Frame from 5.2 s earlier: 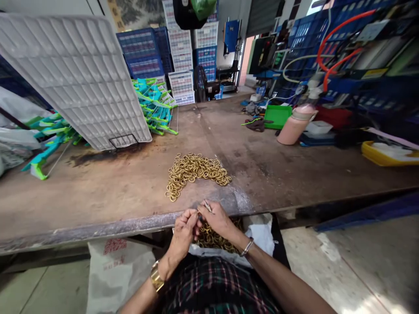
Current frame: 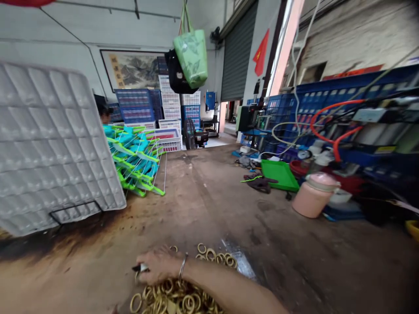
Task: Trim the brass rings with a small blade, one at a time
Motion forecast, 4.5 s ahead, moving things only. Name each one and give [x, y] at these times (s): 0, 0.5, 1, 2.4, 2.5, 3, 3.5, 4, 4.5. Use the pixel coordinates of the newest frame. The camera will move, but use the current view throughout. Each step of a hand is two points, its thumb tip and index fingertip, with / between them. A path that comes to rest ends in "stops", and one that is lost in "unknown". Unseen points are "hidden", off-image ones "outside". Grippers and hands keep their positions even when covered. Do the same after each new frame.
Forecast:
small trimming blade: [140, 268] [161, 273] outside outside outside outside outside outside outside
pile of brass rings: [183, 290] outside outside stops
right hand: [137, 283]/[136, 270] [165, 279]/[160, 276] outside outside outside outside outside outside outside

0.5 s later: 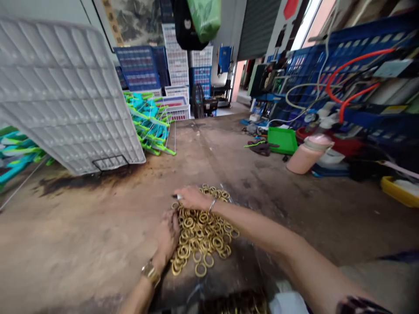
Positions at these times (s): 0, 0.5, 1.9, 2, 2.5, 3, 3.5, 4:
small trimming blade: [177, 197] [253, 237] [246, 262] [243, 272] [237, 275] [235, 279] [226, 289] [230, 269]
brass ring: hidden [209, 262] [209, 262] [211, 263] [219, 276] [220, 282] [219, 286] [229, 301]
right hand: [180, 200]/[176, 199] [247, 235]/[242, 233] [236, 259]/[236, 265] [232, 274]/[232, 280] [225, 277]/[230, 291] [224, 280]/[225, 290] [235, 298]/[225, 291] [241, 280]/[230, 270]

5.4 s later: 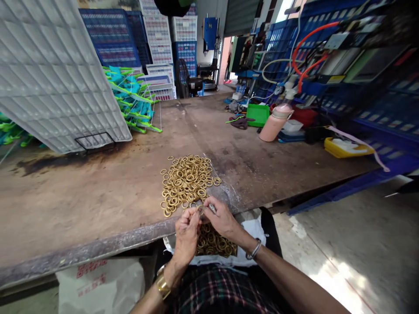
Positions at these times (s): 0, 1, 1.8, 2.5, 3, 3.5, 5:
small trimming blade: [212, 208] [208, 211] [202, 219] [220, 180] [221, 183] [206, 202] [199, 218]
brass ring: [200, 211] [198, 215] [198, 218] [201, 225] hidden hidden hidden
left hand: [200, 211]/[201, 214] [198, 215]/[199, 225] [199, 216]/[198, 228] [199, 220]/[200, 220] unknown
right hand: [205, 207]/[205, 211] [198, 209]/[199, 218] [205, 217]/[201, 215] [220, 182]/[220, 179] [222, 186]/[218, 185] [197, 208]/[195, 207] [204, 223]/[197, 218]

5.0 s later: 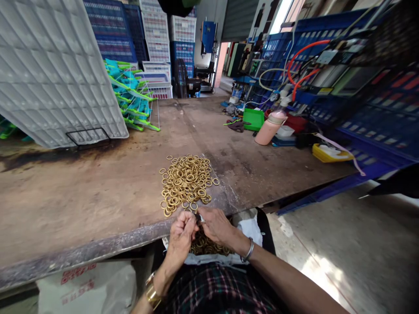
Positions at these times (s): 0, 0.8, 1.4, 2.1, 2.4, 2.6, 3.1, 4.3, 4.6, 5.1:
small trimming blade: [200, 218] [217, 178] [211, 203] [211, 213] [211, 212] [212, 212] [204, 223] [206, 188] [211, 193] [210, 206]
brass ring: [196, 217] [200, 225] hidden hidden hidden hidden hidden hidden hidden hidden
brass ring: [215, 181] [208, 196] [200, 210] [202, 216] [203, 219] [203, 218] [203, 220] [196, 229] hidden hidden
brass ring: hidden hidden hidden hidden hidden hidden hidden hidden [205, 193] [197, 206]
handful of brass rings: hidden [194, 239] [195, 232] hidden hidden hidden hidden [192, 238] [191, 224] hidden
left hand: [196, 216]/[195, 224] [200, 220]/[202, 218] [198, 216]/[197, 211] [202, 217]/[202, 221] [202, 218]/[205, 224] [203, 219]/[204, 226] [203, 219]/[202, 228] [198, 218]/[198, 222] [196, 208]/[195, 212] [197, 207]/[197, 214]
right hand: [204, 223]/[198, 218] [215, 180]/[217, 178] [202, 208]/[201, 208] [202, 211]/[204, 221] [204, 212]/[205, 222] [203, 211]/[204, 221] [207, 224]/[203, 223] [208, 190]/[206, 189] [208, 191]/[205, 190] [201, 203]/[200, 211]

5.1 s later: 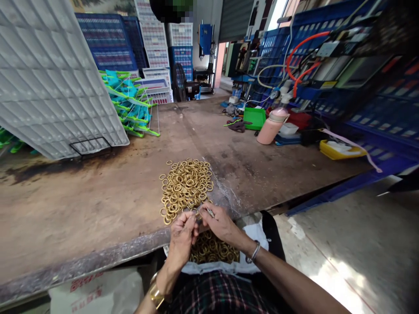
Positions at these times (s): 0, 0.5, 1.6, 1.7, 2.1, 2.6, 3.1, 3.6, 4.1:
small trimming blade: [210, 213] [208, 215] [200, 226] [200, 227] [201, 221] [194, 215] [207, 216] [204, 220] [206, 220]
brass ring: [196, 214] [197, 220] [196, 225] [196, 225] [217, 249] [188, 241] hidden hidden hidden
handful of brass rings: hidden hidden hidden hidden hidden [181, 262] [184, 249] hidden hidden
left hand: [196, 214]/[197, 222] [198, 219]/[200, 229] [199, 224]/[197, 234] [197, 224]/[196, 235] [212, 250]/[214, 265] [188, 239]/[189, 233] [187, 226]/[187, 224] [193, 228]/[192, 233] [194, 230]/[197, 237]
right hand: [201, 210]/[200, 218] [199, 214]/[198, 219] [205, 227]/[200, 223] [204, 227]/[200, 224] [205, 231]/[200, 223] [199, 218]/[196, 213] [199, 219]/[200, 224] [196, 222]/[199, 231] [198, 220]/[199, 231]

